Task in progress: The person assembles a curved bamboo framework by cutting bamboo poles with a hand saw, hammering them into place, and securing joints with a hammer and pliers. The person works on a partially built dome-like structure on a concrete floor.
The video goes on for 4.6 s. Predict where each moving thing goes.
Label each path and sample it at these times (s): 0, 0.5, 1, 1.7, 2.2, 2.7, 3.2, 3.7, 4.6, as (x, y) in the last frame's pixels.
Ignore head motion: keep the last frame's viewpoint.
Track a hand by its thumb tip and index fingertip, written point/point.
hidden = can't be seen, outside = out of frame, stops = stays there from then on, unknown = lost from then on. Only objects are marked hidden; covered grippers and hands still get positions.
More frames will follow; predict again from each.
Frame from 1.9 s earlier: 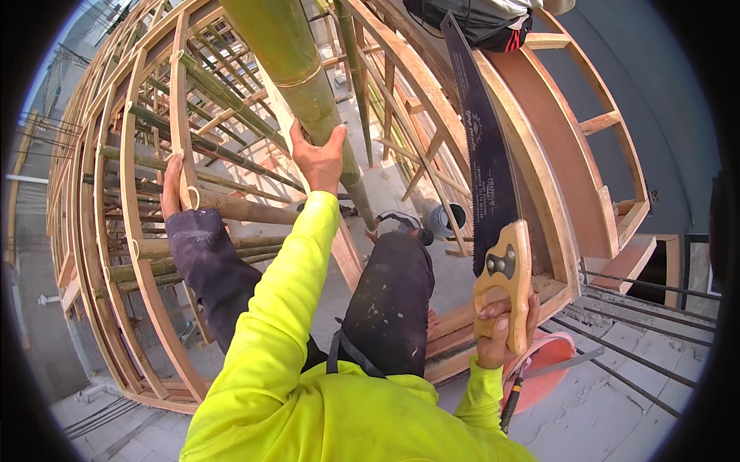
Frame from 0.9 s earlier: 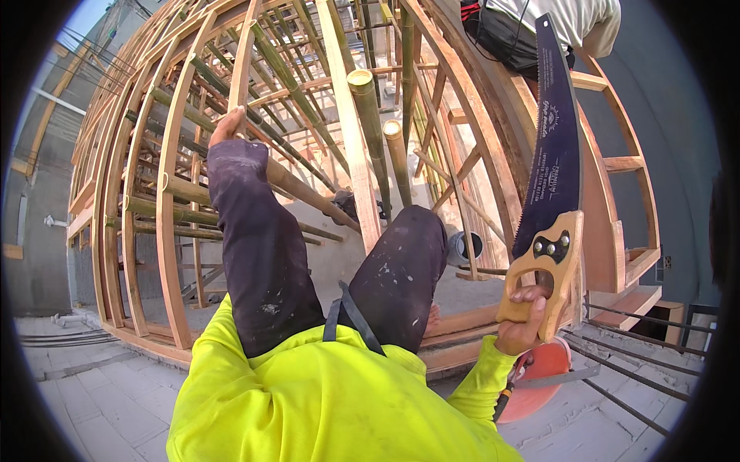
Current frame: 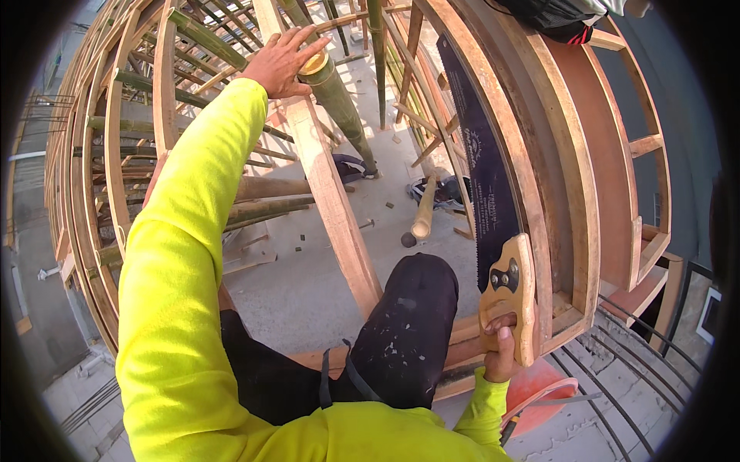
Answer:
hand saw with blue blade and wooden handle: (494, 208) (479, 209) (481, 222) (458, 176) (415, 144) (403, 143) (387, 142) (385, 140) (378, 116)
thick green bamboo pole: (335, 102) (355, 103) (374, 108) (387, 111) (375, 94) (369, 106) (365, 101) stops
left hand: (305, 81)/(330, 36) (328, 80)/(330, 50) (341, 83)/(353, 40) (356, 71)/(344, 37) (327, 64)/(322, 31) (331, 93)/(322, 61) (327, 88)/(310, 60) stops
right hand: (503, 329)/(525, 294) (492, 317)/(508, 287) (489, 327)/(509, 297) (491, 253)/(495, 229) (447, 196)/(443, 198) (438, 199)/(434, 202) (427, 199)/(422, 201) (421, 202)/(419, 206) (413, 170)/(407, 169)

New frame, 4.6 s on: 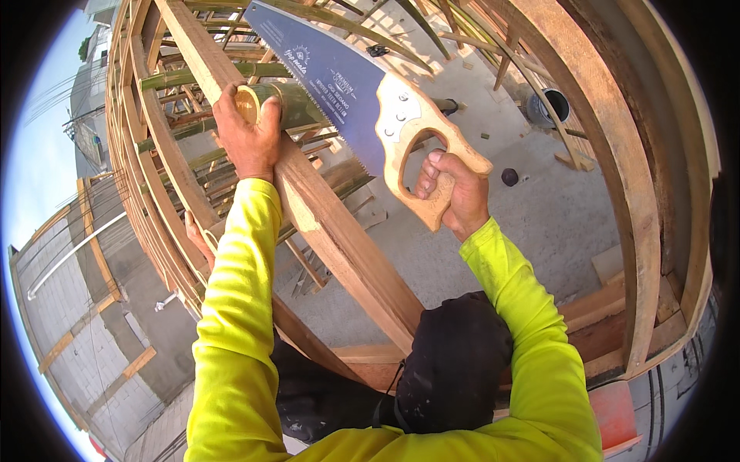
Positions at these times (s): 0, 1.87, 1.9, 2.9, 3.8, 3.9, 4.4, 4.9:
hand saw with blue blade and wooden handle: (353, 98) (335, 81) (326, 84) (348, 103) (350, 126) (352, 119) (304, 86) (347, 130)
thick green bamboo pole: (295, 106) (292, 99) (286, 101) (288, 98) (281, 97) stops
left hand: (273, 99)/(237, 83) (268, 99)/(233, 85) (264, 94)/(229, 82) (276, 105)/(242, 88) (267, 88)/(236, 74) (265, 91)/(233, 78) (265, 85)/(233, 72) (265, 85)/(232, 72)
right hand: (437, 155)/(429, 155) (442, 157)/(436, 153) (432, 141)/(427, 148) (463, 162)/(446, 139) (448, 182)/(435, 161) (470, 180)/(452, 158) (402, 127)/(396, 108) (462, 194)/(444, 162)

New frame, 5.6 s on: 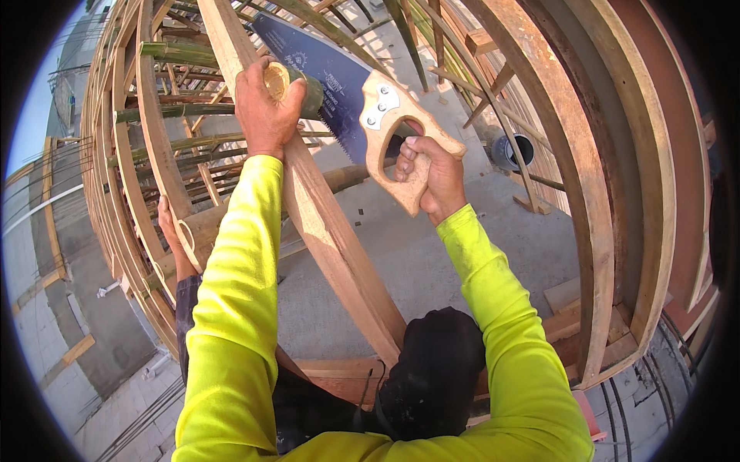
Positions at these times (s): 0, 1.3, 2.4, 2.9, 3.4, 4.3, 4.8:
hand saw with blue blade and wooden handle: (347, 102) (487, 258) (654, 318) (640, 347) stops
thick green bamboo pole: (309, 96) (334, 105) stops
left hand: (302, 82)/(271, 58) (300, 76)/(271, 52) (276, 199)/(245, 182) (274, 198)/(242, 181) (259, 219)/(231, 202) (264, 288)/(237, 270) (284, 314)/(253, 289)
right hand: (410, 141)/(403, 124) (548, 391)/(541, 388) (602, 299)/(628, 284) (503, 414)/(508, 411) (428, 371)/(435, 363) (479, 310)/(487, 305) (482, 305)/(489, 302)

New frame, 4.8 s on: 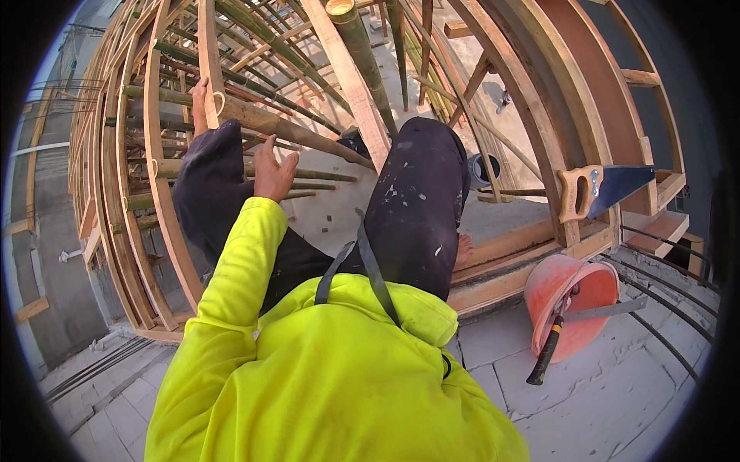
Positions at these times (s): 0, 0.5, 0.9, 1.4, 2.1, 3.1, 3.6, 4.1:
hatchet with orange and black handle: hidden hidden (492, 331) (509, 306) (370, 50) (359, 34) (353, 34) (335, 32)
left hand: (294, 156)/(273, 135) (329, 146)/(313, 121) (399, 189)/(398, 149) (477, 330)/(530, 281) (156, 129)/(150, 116) (179, 223)/(179, 224) (373, 90)/(369, 89) (353, 85)/(354, 76)
right hand: (457, 239)/(463, 238) (458, 306)/(461, 300) (489, 345)/(501, 340) (522, 341)/(514, 299) (353, 68)/(359, 78) (346, 38)/(364, 39) (363, 12)/(379, 5) (554, 330)/(570, 325)

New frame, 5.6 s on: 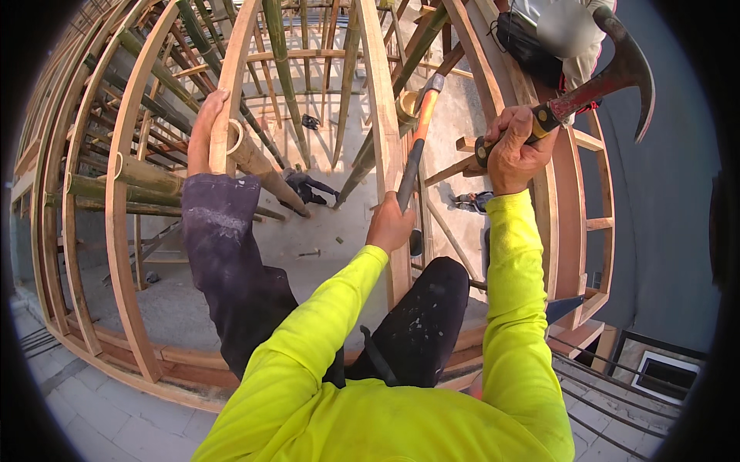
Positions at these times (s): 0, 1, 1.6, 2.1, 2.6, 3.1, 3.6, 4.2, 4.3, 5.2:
hatchet with orange and black handle: (419, 139) (438, 184) (443, 272) (436, 257) (443, 204) (438, 144) (431, 166) (423, 141) (424, 144) (422, 108)
claw hammer with black and yellow grip: (561, 106) (488, 347) (407, 409) hidden hidden hidden hidden hidden hidden hidden
left hand: (409, 210)/(397, 205) (417, 267)/(421, 255) (398, 350)/(406, 336) (399, 340)/(402, 326) (416, 290)/(412, 260) (360, 231)/(348, 218) (332, 220)/(321, 213) (335, 225)/(323, 217) (339, 229)/(328, 222) (352, 218)/(338, 205)
right hand: (517, 110)/(514, 111) (469, 363)/(474, 360) (392, 412)/(400, 414) (470, 372)/(474, 362) (422, 231)/(436, 211) (423, 156)/(431, 150) (414, 181)/(422, 178) (408, 152)/(409, 154) (408, 152)/(411, 156) (408, 117)/(409, 124)

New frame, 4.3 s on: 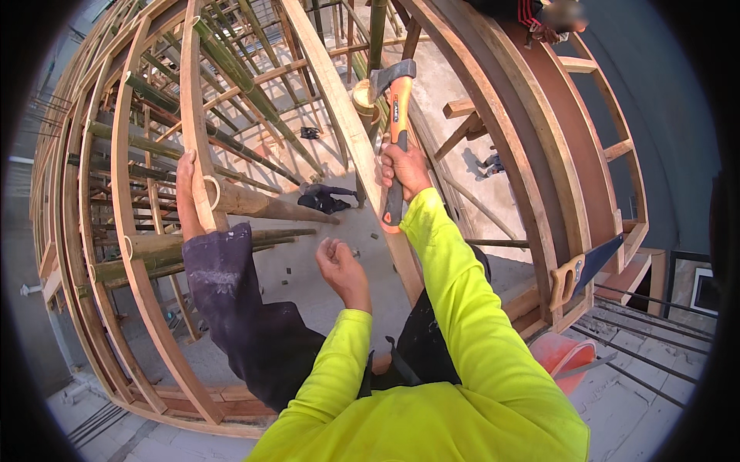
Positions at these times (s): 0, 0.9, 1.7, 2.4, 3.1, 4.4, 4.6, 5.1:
hatchet with orange and black handle: (398, 133) (379, 97) (391, 122) (420, 117) (420, 135) (410, 128) (404, 133) (395, 132)
left hand: (338, 246)/(328, 240) (348, 232)/(331, 221) (358, 112)/(348, 103) (357, 114)/(356, 113) (355, 117)/(351, 116) (363, 112)/(362, 113) (361, 113)/(359, 114) (391, 8)/outside
right hand: (383, 147)/(388, 149) (367, 112)/(372, 119) (383, 135)/(390, 131) (430, 139)/(417, 127) (409, 142)/(409, 138) (396, 136)/(403, 134) (391, 140)/(399, 138) (383, 138)/(389, 141)

